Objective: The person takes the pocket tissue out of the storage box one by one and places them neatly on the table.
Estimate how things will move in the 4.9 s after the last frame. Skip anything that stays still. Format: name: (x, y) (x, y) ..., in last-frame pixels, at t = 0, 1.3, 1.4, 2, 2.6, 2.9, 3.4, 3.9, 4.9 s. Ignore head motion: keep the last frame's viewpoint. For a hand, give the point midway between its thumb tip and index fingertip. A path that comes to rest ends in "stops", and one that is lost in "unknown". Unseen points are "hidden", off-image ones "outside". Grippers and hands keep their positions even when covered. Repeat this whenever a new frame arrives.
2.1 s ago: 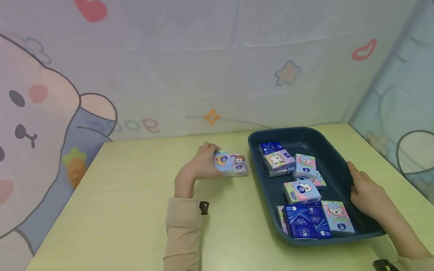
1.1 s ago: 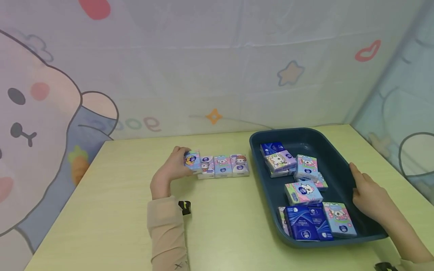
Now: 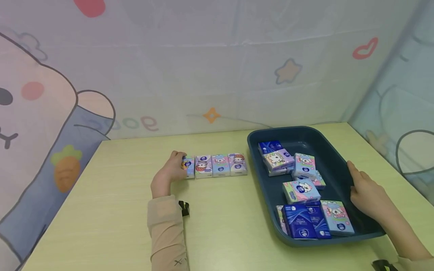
left hand: (185, 161) (185, 159) (188, 157) (212, 151) (253, 157) (270, 162) (292, 179) (299, 186) (295, 189)

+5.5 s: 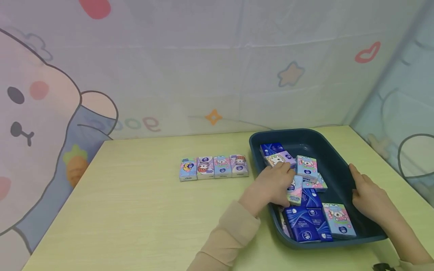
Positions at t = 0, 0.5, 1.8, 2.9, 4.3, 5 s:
pastel blue cartoon tissue pack: (293, 190) (287, 175) (244, 175) (247, 184) stops
left hand: (286, 184) (278, 171) (240, 172) (241, 175) (244, 173) (275, 176)

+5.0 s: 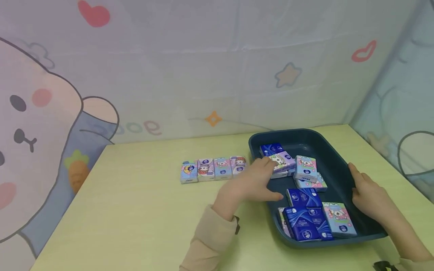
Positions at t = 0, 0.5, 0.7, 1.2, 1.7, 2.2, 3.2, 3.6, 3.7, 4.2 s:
dark blue tissue pack: (302, 224) (302, 224) (304, 226) (303, 222) (302, 220) (297, 205) (250, 183) (235, 182) (232, 182) (228, 185)
left hand: (274, 176) (298, 213) (299, 215) (300, 215) (298, 212) (289, 200) (248, 180) (234, 179) (231, 180) (227, 182)

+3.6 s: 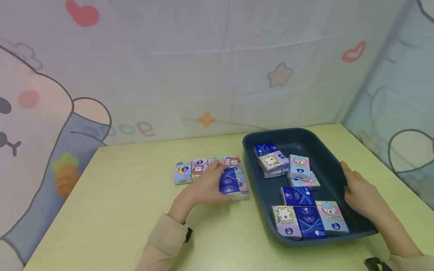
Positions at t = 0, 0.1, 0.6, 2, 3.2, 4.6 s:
dark blue tissue pack: (229, 182) (226, 182) (222, 185) (222, 187) hidden (216, 186)
left hand: (228, 179) (226, 180) (221, 182) (219, 183) (245, 184) (281, 224)

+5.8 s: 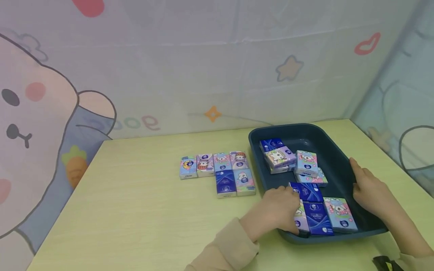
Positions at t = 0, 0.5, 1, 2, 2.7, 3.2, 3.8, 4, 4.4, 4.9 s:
lilac cartoon tissue pack: (300, 218) (302, 207) (295, 201) (286, 191) (256, 188) (229, 186) (214, 182) (209, 182) stops
left hand: (290, 214) (294, 203) (289, 196) (280, 187) (253, 184) (229, 182) (214, 180) (210, 180) stops

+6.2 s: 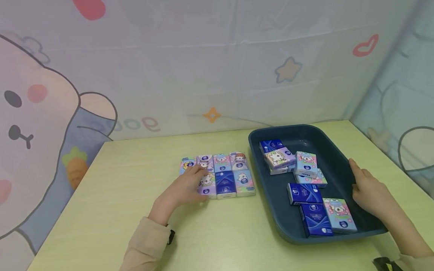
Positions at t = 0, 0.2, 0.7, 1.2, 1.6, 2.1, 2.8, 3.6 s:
left hand: (208, 182) (210, 181) (225, 177) (256, 182) (277, 187) (302, 208) (307, 216) (305, 215)

